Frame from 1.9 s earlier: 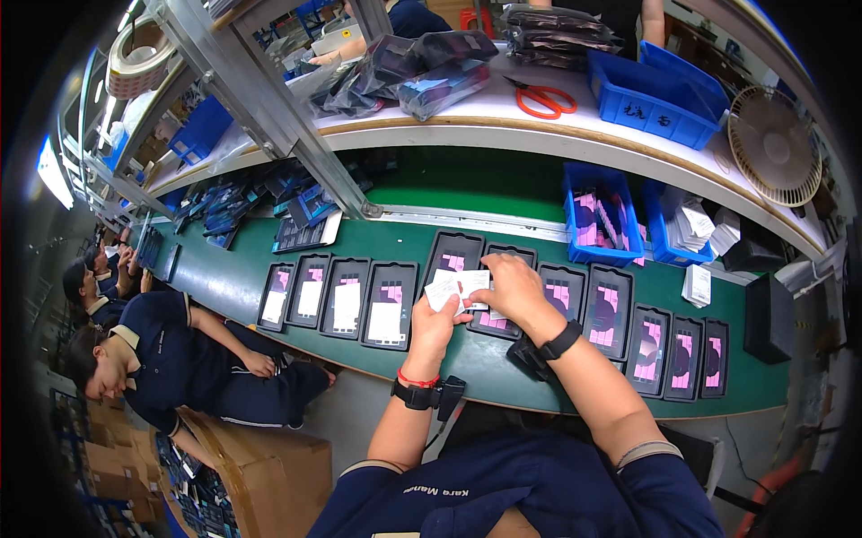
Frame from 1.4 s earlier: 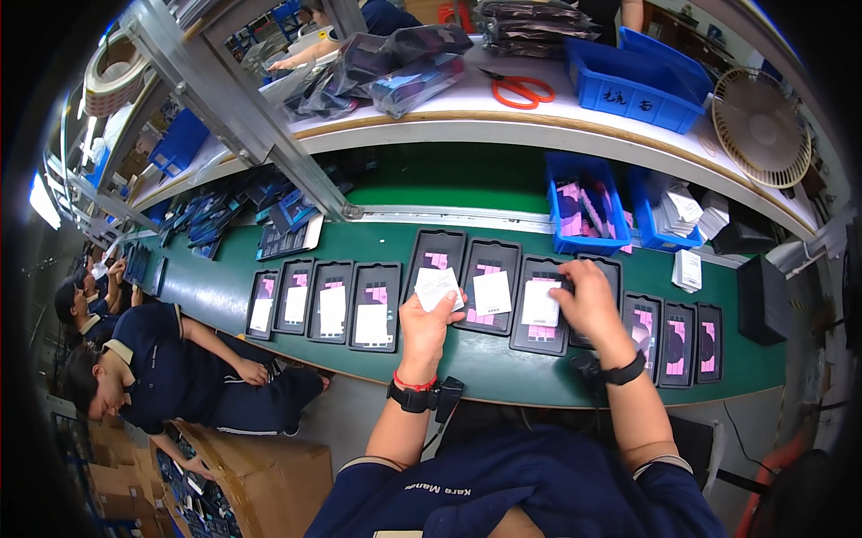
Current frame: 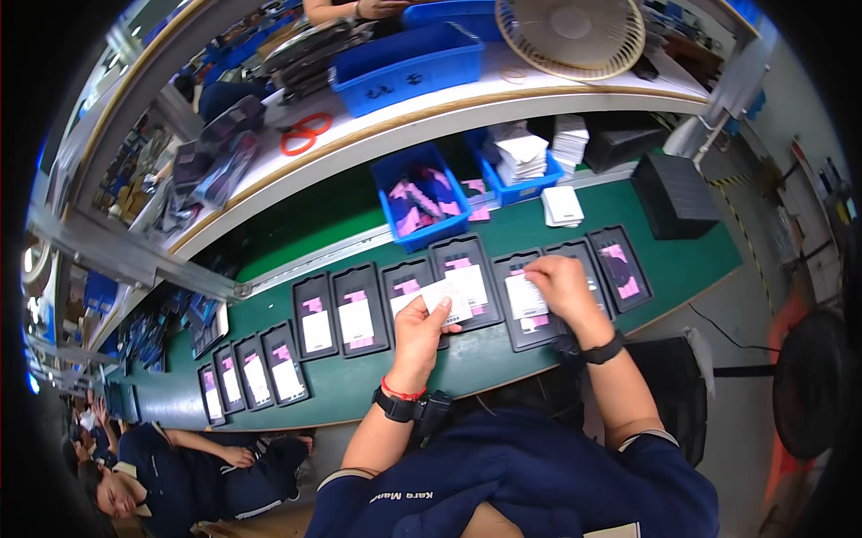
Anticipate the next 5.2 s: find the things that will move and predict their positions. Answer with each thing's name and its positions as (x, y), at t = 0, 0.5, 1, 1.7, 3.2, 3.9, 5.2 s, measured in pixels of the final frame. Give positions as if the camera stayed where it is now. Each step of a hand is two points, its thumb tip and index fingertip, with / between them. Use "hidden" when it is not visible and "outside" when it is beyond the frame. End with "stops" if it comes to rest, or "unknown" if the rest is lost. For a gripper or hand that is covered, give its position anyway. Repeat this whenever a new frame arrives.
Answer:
white paper card: (444, 301) (578, 278) (587, 276) stops
white paper card: hidden hidden (554, 198) (560, 191) (632, 259) stops
left hand: (445, 300)/(449, 294) (538, 309)/(537, 302) (490, 310)/(491, 308) (476, 318)/(477, 315) (426, 344)/(426, 340) (371, 348)/(367, 344) (261, 374)/(233, 373)
right hand: (529, 275)/(532, 268) (576, 272)/(586, 271) (545, 220)/(567, 193) (563, 208)/(573, 199) (487, 217)/(472, 199) (492, 158)/(482, 133) (390, 396)/(359, 361)

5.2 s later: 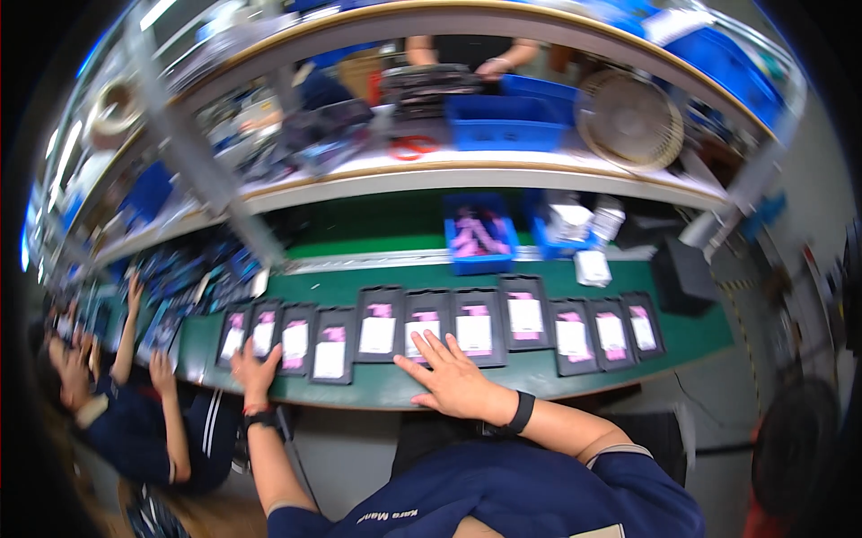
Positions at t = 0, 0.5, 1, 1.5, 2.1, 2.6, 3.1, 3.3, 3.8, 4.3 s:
left hand: (277, 351)/(248, 341) (265, 343)/(246, 340) (274, 344)/(253, 344) (259, 343)/(235, 343) (270, 350)/(252, 347) (278, 364)/(257, 355) (272, 360)/(250, 352) (268, 357)/(245, 349) (263, 354)/(239, 345) (252, 357)/(240, 354)
right hand: (416, 400)/(400, 357) (585, 361)/(614, 328) (597, 350)/(620, 329) (627, 338)/(643, 324) (636, 340)/(658, 330) (638, 342)/(661, 335) (645, 346)/(664, 337) (643, 347)/(662, 338) (634, 351)/(654, 341) (637, 352)/(658, 344)

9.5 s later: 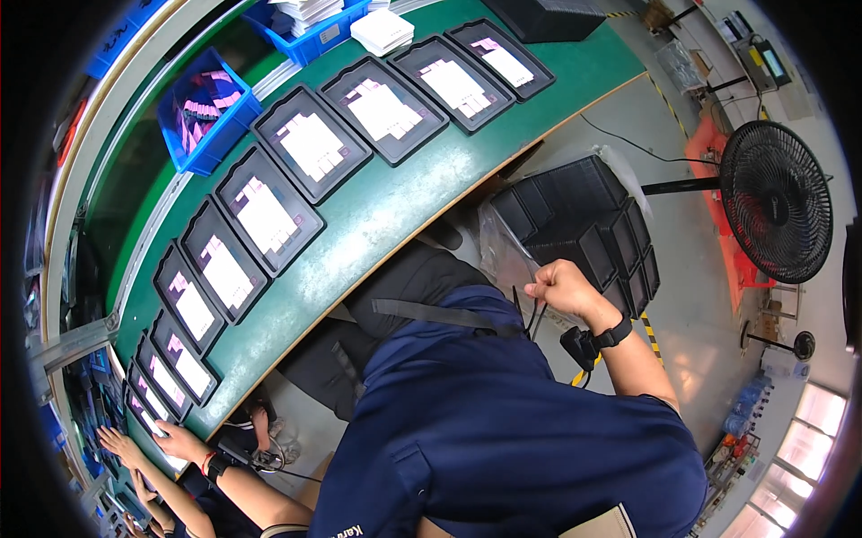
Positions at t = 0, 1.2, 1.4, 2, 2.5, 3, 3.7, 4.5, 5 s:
left hand: (155, 420)/(152, 434) (174, 417)/(170, 432) stops
right hand: (526, 291)/(539, 301) (420, 170)/(414, 121) (423, 151)/(441, 106) (423, 147)/(444, 108) (424, 141)/(445, 104) stops

